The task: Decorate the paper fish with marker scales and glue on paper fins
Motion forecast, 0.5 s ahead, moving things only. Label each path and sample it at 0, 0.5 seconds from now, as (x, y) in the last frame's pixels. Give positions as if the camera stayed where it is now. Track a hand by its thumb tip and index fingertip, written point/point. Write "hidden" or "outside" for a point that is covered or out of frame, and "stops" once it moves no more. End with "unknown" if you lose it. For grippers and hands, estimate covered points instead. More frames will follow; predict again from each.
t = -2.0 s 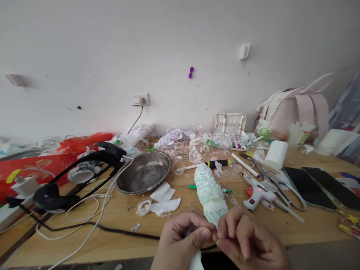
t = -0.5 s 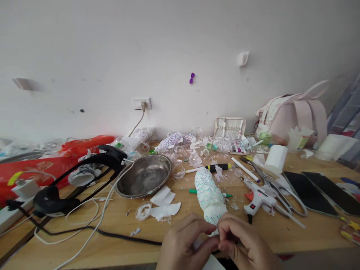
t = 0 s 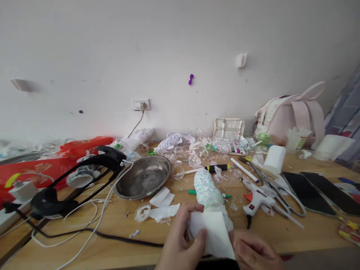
white paper sheet: (213, 234) (203, 229)
left hand: (201, 228)/(202, 212) (185, 218)/(190, 230)

